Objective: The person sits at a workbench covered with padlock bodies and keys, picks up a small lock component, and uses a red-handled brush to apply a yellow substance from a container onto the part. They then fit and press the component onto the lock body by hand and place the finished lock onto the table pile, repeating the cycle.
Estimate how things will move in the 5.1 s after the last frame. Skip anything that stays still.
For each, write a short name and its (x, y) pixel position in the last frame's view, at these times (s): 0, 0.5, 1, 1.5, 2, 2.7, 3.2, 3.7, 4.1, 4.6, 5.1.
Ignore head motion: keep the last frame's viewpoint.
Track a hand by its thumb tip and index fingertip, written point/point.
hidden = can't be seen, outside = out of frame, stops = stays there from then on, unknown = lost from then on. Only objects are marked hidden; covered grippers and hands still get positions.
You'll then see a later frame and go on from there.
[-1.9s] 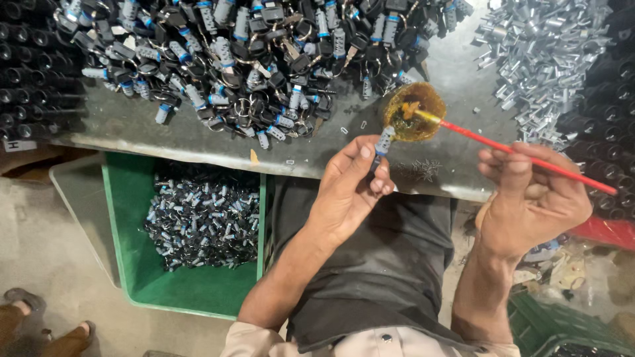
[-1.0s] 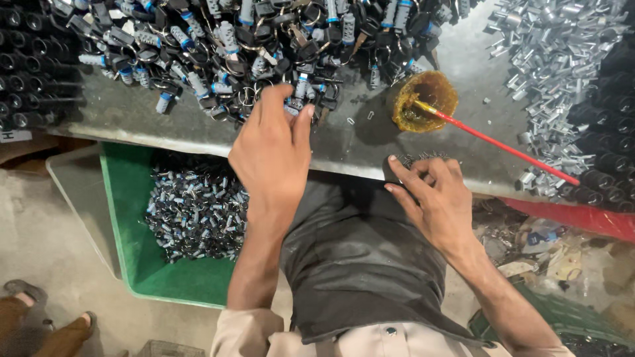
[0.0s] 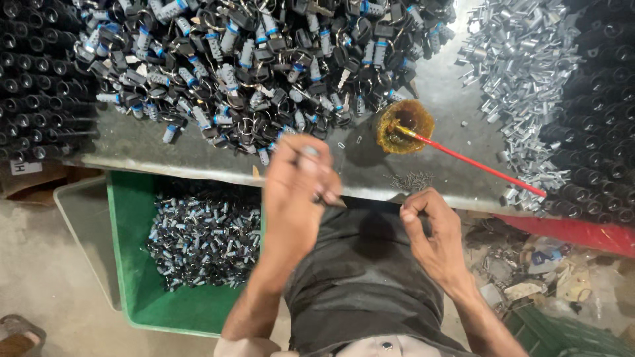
red-handled brush: (470, 161) (470, 161) (470, 161) (470, 161) (490, 169) (476, 151) stops
grey lock cylinder with keys: (312, 159) (373, 192) (378, 195) (382, 192) (382, 150) (310, 219) hidden hidden hidden hidden hidden
left hand: (304, 158)/(316, 158) (370, 200)/(380, 181) (370, 201)/(383, 188) (371, 207)/(381, 185) (367, 159)/(378, 154) (305, 223)/(319, 208) (352, 201)/(351, 195) (376, 190)/(372, 197) (378, 177)/(373, 181) (289, 97)/(284, 88) (276, 109)/(264, 103)
right hand: (404, 210)/(410, 212) (394, 211)/(404, 205) (387, 203)/(393, 197) (435, 190)/(454, 162) (507, 173)/(503, 170) (422, 193)/(422, 173) (389, 209)/(384, 197) (384, 201)/(389, 195) (389, 191)/(393, 185) (405, 196)/(413, 194) (404, 205)/(412, 203)

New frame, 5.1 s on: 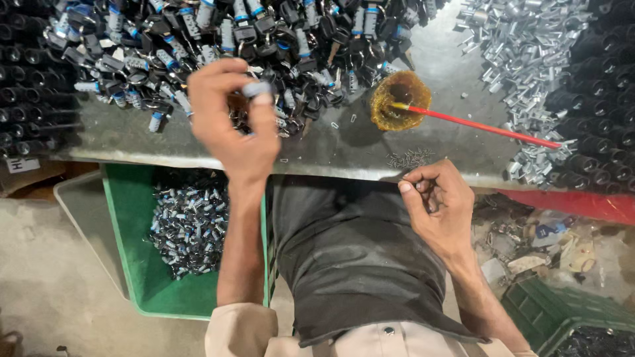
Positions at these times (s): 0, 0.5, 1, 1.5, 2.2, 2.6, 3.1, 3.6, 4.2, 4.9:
red-handled brush: (474, 125) (474, 125) (474, 125) (474, 125) (474, 125) (474, 125) (478, 124) (504, 142) (493, 102) (493, 102)
grey lock cylinder with keys: (255, 92) (373, 187) (377, 190) (378, 191) (381, 191) (385, 193) (372, 155) (374, 138) hidden hidden
left hand: (265, 90)/(251, 84) (369, 194)/(376, 176) (372, 199)/(363, 186) (375, 198)/(364, 189) (379, 198)/(367, 190) (379, 201)/(370, 193) (368, 169)/(360, 159) (375, 151)/(364, 144) (309, 130)/(314, 109) (301, 97)/(306, 81)
right hand: (404, 184)/(412, 181) (384, 194)/(394, 188) (386, 196)/(396, 191) (387, 198)/(400, 191) (389, 199)/(403, 193) (395, 199)/(408, 194) (465, 133)/(484, 120) (511, 141)/(511, 137) (378, 189)/(373, 158) (386, 187)/(393, 181)

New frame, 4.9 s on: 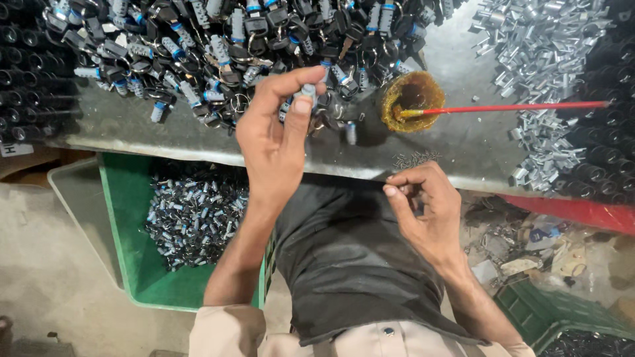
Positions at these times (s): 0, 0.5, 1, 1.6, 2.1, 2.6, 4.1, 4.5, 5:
red-handled brush: (504, 108) (504, 108) (504, 108) (504, 108) (511, 131) (501, 103) (501, 103) (501, 103) (508, 138)
grey lock cylinder with keys: (307, 96) (375, 176) (380, 179) (380, 214) (381, 133) (330, 210) hidden hidden hidden
grey lock cylinder with keys: (351, 132) (351, 132) (351, 132) (351, 132) (351, 132) (351, 132) (374, 177) (377, 181) (377, 130)
left hand: (309, 94)/(315, 77) (363, 180)/(374, 165) (368, 182)/(375, 169) (365, 218)/(381, 202) (364, 143)/(372, 136) (328, 218)/(346, 198) (374, 192)/(380, 179) (369, 195)/(380, 178) (365, 140)/(379, 135)
right hand: (390, 188)/(397, 183) (381, 186)/(392, 182) (384, 190)/(394, 184) (404, 209)/(421, 159) (511, 124)/(506, 123) (439, 164)/(439, 147) (389, 190)/(401, 184) (447, 169)/(450, 131) (529, 131)/(524, 131)

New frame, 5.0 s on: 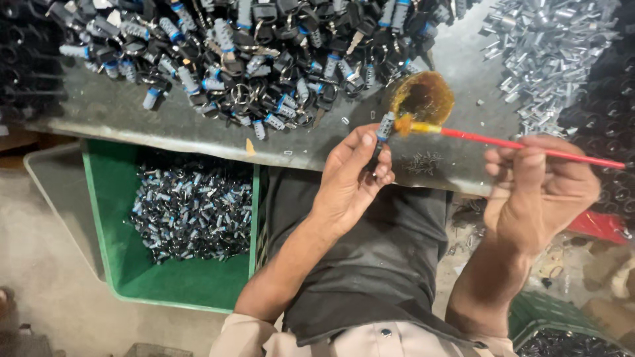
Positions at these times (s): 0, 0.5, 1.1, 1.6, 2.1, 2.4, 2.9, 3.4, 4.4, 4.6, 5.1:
red-handled brush: (512, 145) (497, 129) (513, 78) (513, 78) (513, 78) (513, 78) (513, 78) (495, 94) (506, 73) stops
grey lock cylinder with keys: (331, 65) (331, 65) (316, 76) (365, 171) (355, 178) (364, 178) (373, 185) (385, 148) hidden hidden hidden
grey lock cylinder with keys: hidden hidden (344, 65) (344, 65) (344, 65) (344, 65) (344, 65) (344, 65) hidden hidden (310, 138)
left hand: (365, 139)/(380, 134) (282, 214)/(280, 203) (307, 87)/(296, 86) (349, 158)/(381, 171) (347, 172)/(375, 170) (358, 186)/(369, 171) (366, 191)/(379, 177) (370, 156)/(377, 148) (335, 78)/(342, 61) (331, 84)/(339, 71) (328, 144)/(325, 141)
right hand: (531, 139)/(525, 138) (497, 138)/(497, 132) (391, 191)/(390, 165) (401, 186)/(402, 176) (381, 189)/(388, 181) (373, 190)/(382, 182) (383, 193)/(396, 191) (482, 100)/(492, 92) (421, 173)/(418, 155) (399, 189)/(396, 166) (396, 190)/(392, 181)

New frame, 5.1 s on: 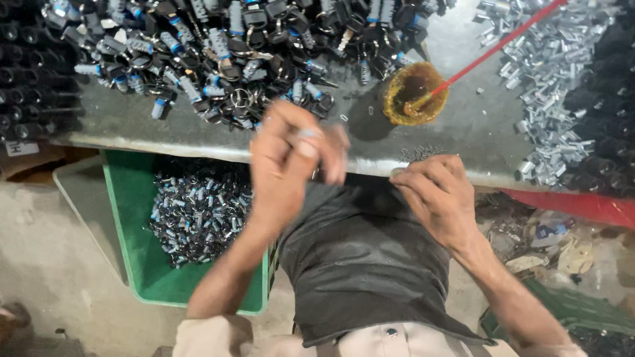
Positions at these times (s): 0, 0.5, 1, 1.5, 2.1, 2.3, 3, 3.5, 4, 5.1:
red-handled brush: (489, 54) (489, 54) (489, 54) (489, 54) (502, 83) (516, 114) (497, 116) stops
grey lock cylinder with keys: (309, 136) (383, 179) (389, 189) (394, 134) (392, 132) (388, 134) (351, 173) hidden hidden hidden
grey lock cylinder with keys: hidden (317, 67) (317, 67) (317, 67) (317, 67) (317, 67) (317, 67) (317, 67) hidden (362, 172)
left hand: (325, 140)/(324, 138) (378, 187)/(388, 172) (381, 191)/(396, 179) (378, 143)/(387, 135) (374, 140)/(386, 133) (371, 143)/(383, 137) (341, 178)/(358, 157) (293, 173)/(290, 159) (316, 85)/(319, 77) (361, 181)/(370, 167)
right hand: (402, 185)/(397, 175) (395, 186)/(404, 177) (402, 189)/(423, 159) (478, 108)/(515, 70) (517, 81)/(521, 69) (529, 113)/(530, 114) (453, 151)/(458, 132) (395, 187)/(395, 161) (407, 181)/(407, 174) (379, 184)/(389, 179)

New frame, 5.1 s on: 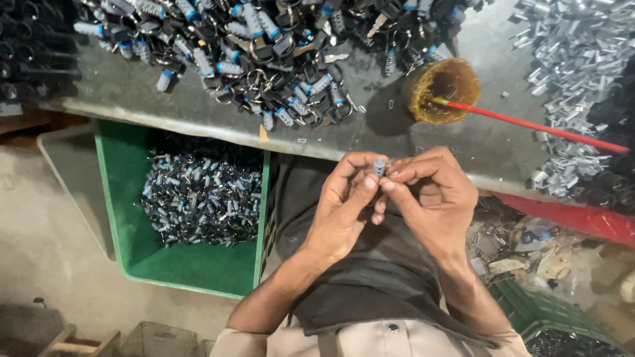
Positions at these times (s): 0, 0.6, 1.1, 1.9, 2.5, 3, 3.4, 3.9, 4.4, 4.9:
red-handled brush: (529, 125) (529, 125) (538, 146) (536, 89) (536, 89) (536, 89) (536, 89) (536, 89) (536, 129) (529, 135)
grey lock cylinder with keys: (378, 170) (387, 159) (406, 126) hidden hidden hidden hidden hidden hidden hidden
grey lock cylinder with keys: (320, 84) (320, 84) (320, 84) (320, 84) (324, 93) (381, 166) (391, 173) (402, 184) (399, 121) (401, 138)
left hand: (371, 177)/(380, 163) (366, 171)/(378, 153) (383, 132)/(398, 127) (271, 159)/(266, 144) (326, 102)/(316, 87) (374, 174)/(388, 155) (385, 186)/(376, 168) (396, 194)/(388, 185) (394, 135)/(389, 124) (394, 154)/(386, 141)
right hand: (388, 182)/(399, 177) (489, 143)/(540, 118) (557, 148)/(554, 145) (406, 185)/(409, 160) (403, 178)/(398, 165) (404, 185)/(414, 179) (398, 181)/(412, 177) (408, 190)/(430, 157) (524, 122)/(531, 116) (503, 146)/(503, 138)

